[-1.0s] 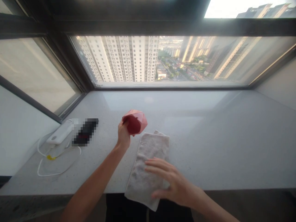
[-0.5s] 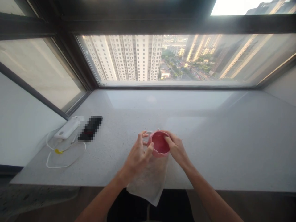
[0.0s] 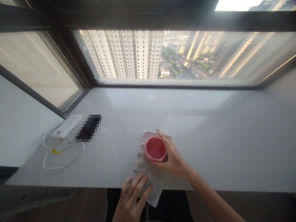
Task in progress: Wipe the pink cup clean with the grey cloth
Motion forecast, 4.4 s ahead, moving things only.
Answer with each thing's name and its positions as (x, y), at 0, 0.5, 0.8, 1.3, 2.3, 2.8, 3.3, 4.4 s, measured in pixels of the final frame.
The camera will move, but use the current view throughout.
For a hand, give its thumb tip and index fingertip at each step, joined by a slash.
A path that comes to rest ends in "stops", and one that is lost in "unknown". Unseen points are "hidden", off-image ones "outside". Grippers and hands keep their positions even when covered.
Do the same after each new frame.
pink faceted cup: (155, 150) (154, 153) (153, 146) (152, 132) (154, 127) (152, 133) (153, 130) (155, 127)
grey cloth: (149, 168) (142, 154) (146, 148) (146, 132) (149, 130) (148, 132) (148, 131) (150, 137)
left hand: (147, 199)/(152, 187) (124, 163)/(121, 159) (139, 140)/(133, 134) (141, 122)/(147, 120) (142, 122)/(149, 119) (142, 121)/(150, 120) (144, 122)/(149, 120) (145, 122)/(149, 118)
right hand: (153, 162)/(159, 133) (146, 161)/(163, 142) (146, 157)/(157, 133) (147, 139)/(156, 123) (147, 136)/(156, 122) (146, 139)/(157, 124) (147, 136)/(156, 120) (149, 135)/(159, 121)

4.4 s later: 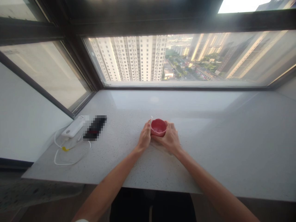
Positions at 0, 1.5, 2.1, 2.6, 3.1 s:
pink faceted cup: (159, 128) (158, 131) (156, 126) (176, 127) (176, 139)
grey cloth: (154, 137) (155, 147) (154, 148) (145, 131) (135, 134)
left hand: (148, 122)/(153, 119) (147, 122)/(154, 124) (149, 123)/(153, 123) (131, 120)/(136, 119) (127, 130)/(133, 124)
right hand: (153, 135)/(163, 122) (156, 142)/(157, 118) (150, 127)/(158, 115) (186, 122)/(175, 117) (196, 133)/(177, 126)

